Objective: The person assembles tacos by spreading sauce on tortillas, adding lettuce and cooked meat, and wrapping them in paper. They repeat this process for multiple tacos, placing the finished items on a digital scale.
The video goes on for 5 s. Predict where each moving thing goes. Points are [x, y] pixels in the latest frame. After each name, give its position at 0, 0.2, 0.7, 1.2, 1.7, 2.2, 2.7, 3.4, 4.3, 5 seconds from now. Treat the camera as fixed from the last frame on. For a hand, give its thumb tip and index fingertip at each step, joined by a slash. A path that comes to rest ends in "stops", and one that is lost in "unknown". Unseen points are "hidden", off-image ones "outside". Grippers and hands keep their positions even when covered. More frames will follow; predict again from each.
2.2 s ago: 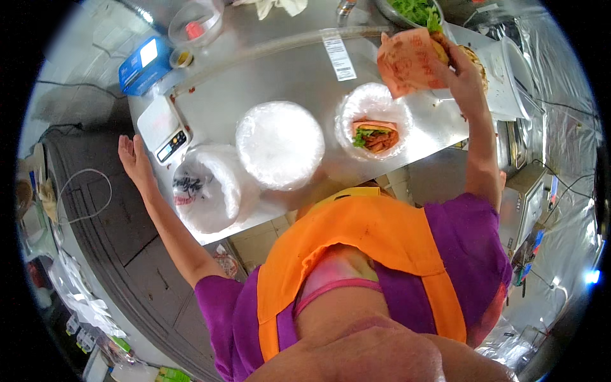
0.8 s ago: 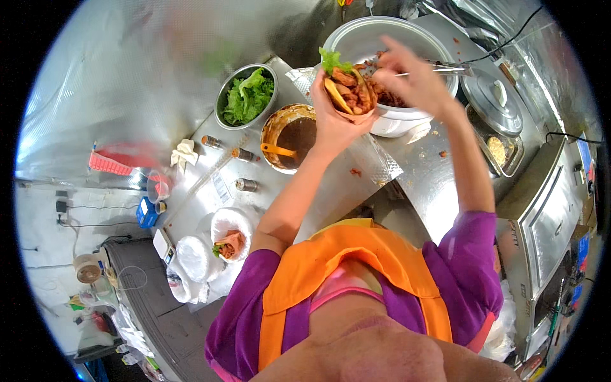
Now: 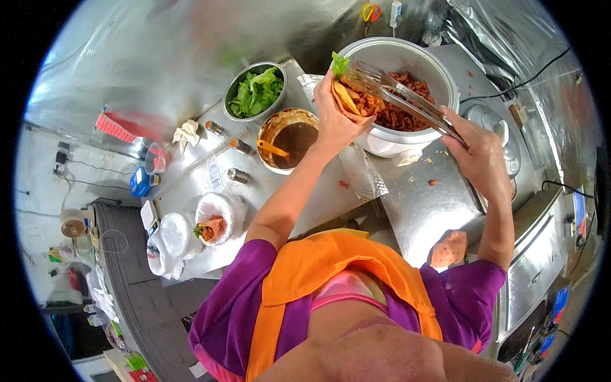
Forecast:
taco in orange paper wrapper: [355, 98] [353, 96] [359, 96] [354, 95] [355, 104] [316, 134] [236, 189] [215, 222] [213, 216] [213, 216]
taco in orange paper wrapper: [449, 249] [449, 249] [449, 249] [449, 249] [449, 249] [449, 249] hidden hidden [446, 247] [360, 218]
metal tongs: [406, 98] [412, 95] [415, 93] [421, 98] [398, 105] [406, 93] [412, 100] stops
left hand: [373, 116]/[330, 70] [372, 115]/[329, 71] [378, 116]/[335, 71] [378, 116]/[331, 71] [378, 122]/[329, 78] [348, 154]/[285, 113] [271, 202]/[209, 191] [232, 237]/[203, 236] [307, 229]/[306, 211] [360, 234]/[352, 190]
right hand: [449, 138]/[446, 108] [450, 134]/[448, 105] [451, 132]/[448, 106] [457, 137]/[457, 106] [445, 144]/[442, 115] [416, 113]/[411, 83] [240, 194]/[231, 162] [231, 218]/[212, 202] [455, 239]/[466, 227] [359, 214]/[367, 199]

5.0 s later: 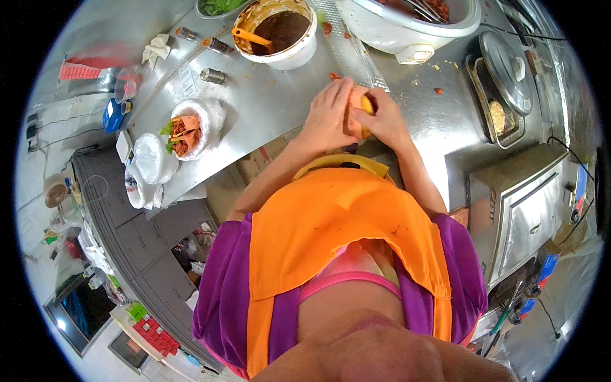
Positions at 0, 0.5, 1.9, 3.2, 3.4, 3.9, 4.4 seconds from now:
taco in orange paper wrapper: [360, 111] [279, 90] [219, 70] [230, 65] [228, 63] [198, 67] [201, 47]
metal tongs: [425, 10] [425, 10] [425, 10] [425, 10] [425, 10] [422, 3] [451, 22]
orange sauce brush: [252, 37] [252, 37] [287, 12] [241, 48] [242, 63] [275, 51] [275, 51]
left hand: [356, 134]/[349, 81] [312, 121]/[284, 68] [259, 87]/[222, 58] [271, 81]/[225, 52] [267, 77]/[222, 53] [242, 76]/[202, 60] [251, 61]/[212, 43]
right hand: [357, 110]/[366, 95] [310, 99]/[302, 88] [287, 7]/[291, 7] [241, 61]/[234, 44] [246, 65]/[239, 49] outside [435, 13]/[446, 12]

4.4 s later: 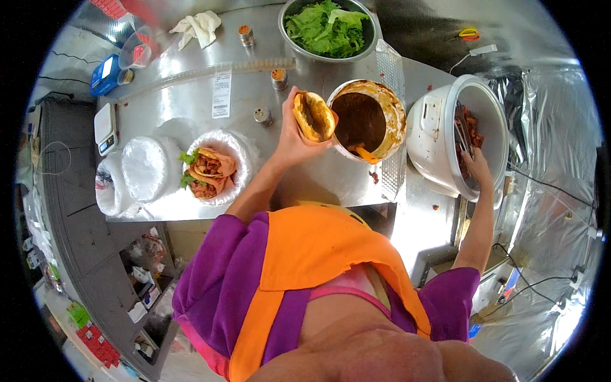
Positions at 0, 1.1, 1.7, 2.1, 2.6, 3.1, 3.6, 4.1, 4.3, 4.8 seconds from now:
taco in orange paper wrapper: [314, 117] [308, 118] [310, 96] [323, 107] [321, 108] [347, 115] [415, 122] [433, 120] stops
metal tongs: [464, 141] [379, 39] [396, 103] [377, 125] [391, 118] [411, 129] [468, 149] [453, 144] [458, 124] [444, 120]
left hand: [329, 142]/[294, 89] [329, 140]/[285, 91] [331, 119]/[286, 71] [336, 126]/[302, 75] [334, 130]/[302, 77] [349, 139]/[331, 76] [414, 152]/[414, 81] [434, 151]/[429, 85] [438, 151]/[432, 84] [434, 149]/[426, 84]
right hand: [468, 152]/[474, 151] [386, 45]/[385, 50] [441, 129]/[433, 112] [413, 147]/[409, 128] [433, 152]/[429, 134] [459, 177]/[462, 151] [494, 174]/[496, 163] [482, 160]/[483, 147] [485, 149]/[486, 140] [475, 139]/[472, 125]

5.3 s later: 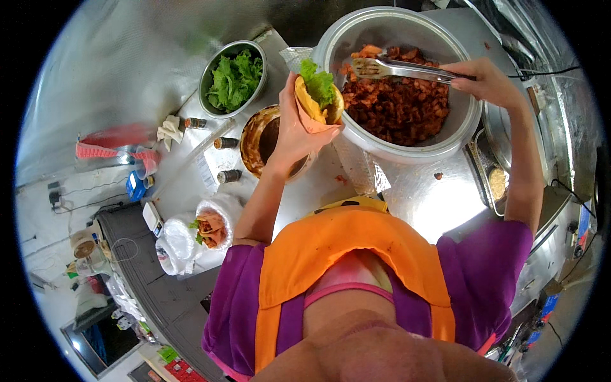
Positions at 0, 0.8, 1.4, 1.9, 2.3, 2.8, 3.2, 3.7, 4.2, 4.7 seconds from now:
taco in orange paper wrapper: [318, 102] [319, 100] [325, 100] [324, 104] [319, 102] [318, 101] [319, 101] [318, 100] [319, 87] [363, 49]
metal tongs: [411, 70] [395, 91] [390, 86] [384, 95] [407, 80] [403, 84] [394, 87] [396, 89] [435, 75] [435, 87]
left hand: [336, 126]/[294, 73] [344, 120]/[289, 73] [346, 121]/[294, 72] [345, 125]/[293, 74] [339, 127]/[295, 75] [340, 128]/[295, 76] [339, 129]/[296, 76] [338, 129]/[296, 77] [336, 114]/[283, 62] [380, 80]/[321, 22]
right hand: [453, 82]/[440, 69] [460, 101]/[445, 68] [466, 105]/[444, 67] [455, 108]/[439, 76] [459, 104]/[449, 77] [431, 98]/[431, 80] [426, 96]/[419, 78] [430, 100]/[421, 82] [481, 117]/[476, 87] [478, 143]/[483, 106]

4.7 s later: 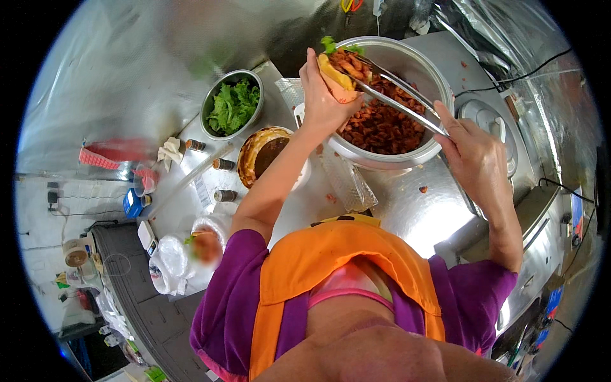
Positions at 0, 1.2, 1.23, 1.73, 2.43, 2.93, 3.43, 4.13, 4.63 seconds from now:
taco in orange paper wrapper: [343, 74] [351, 83] [350, 83] [341, 79] [340, 80] [335, 83] [340, 105] [332, 118] [273, 161]
metal tongs: [401, 95] [414, 84] [412, 84] [406, 92] [417, 83] [412, 89] [429, 109] stops
left hand: [359, 100]/[308, 52] [367, 102]/[316, 54] [368, 104]/[315, 55] [362, 101]/[309, 54] [363, 104]/[307, 57] [361, 106]/[304, 61] [370, 129]/[298, 81] [326, 145]/[336, 93] [282, 183]/[273, 135]
right hand: [445, 138]/[443, 104] [463, 135]/[461, 103] [463, 133]/[462, 103] [462, 139]/[457, 108] [465, 129]/[460, 95] [456, 133]/[451, 97] [393, 124]/[397, 62] [338, 135]/[351, 57] [285, 189]/[264, 123]

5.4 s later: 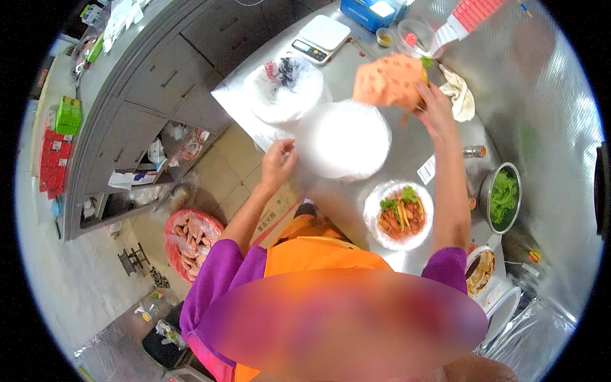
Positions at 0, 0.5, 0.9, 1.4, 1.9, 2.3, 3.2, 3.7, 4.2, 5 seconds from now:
taco in orange paper wrapper: [391, 82] [333, 37] [327, 38] [330, 38] [330, 38] [329, 37] [475, 211] [486, 321] [486, 318] [488, 316]
metal tongs: [481, 328] [481, 328] [481, 328] [481, 328] [481, 328] [481, 328] [481, 328] [481, 328] [490, 320] [492, 337]
left hand: [296, 152]/[294, 143] [303, 152]/[304, 145] [304, 154]/[306, 146] [304, 155]/[306, 146] [305, 154]/[307, 145] [304, 155]/[306, 146] [413, 231]/[424, 170] [467, 332]/[500, 298] [470, 328]/[501, 303] [477, 319]/[503, 304]
right hand: [419, 83]/[412, 80] [346, 32]/[352, 37] [342, 29]/[349, 38] [367, 31]/[360, 53] [361, 27]/[351, 45] [335, 33]/[346, 43] [460, 217]/[488, 213] [478, 332]/[488, 326] [480, 335]/[486, 335] [473, 361]/[484, 355]

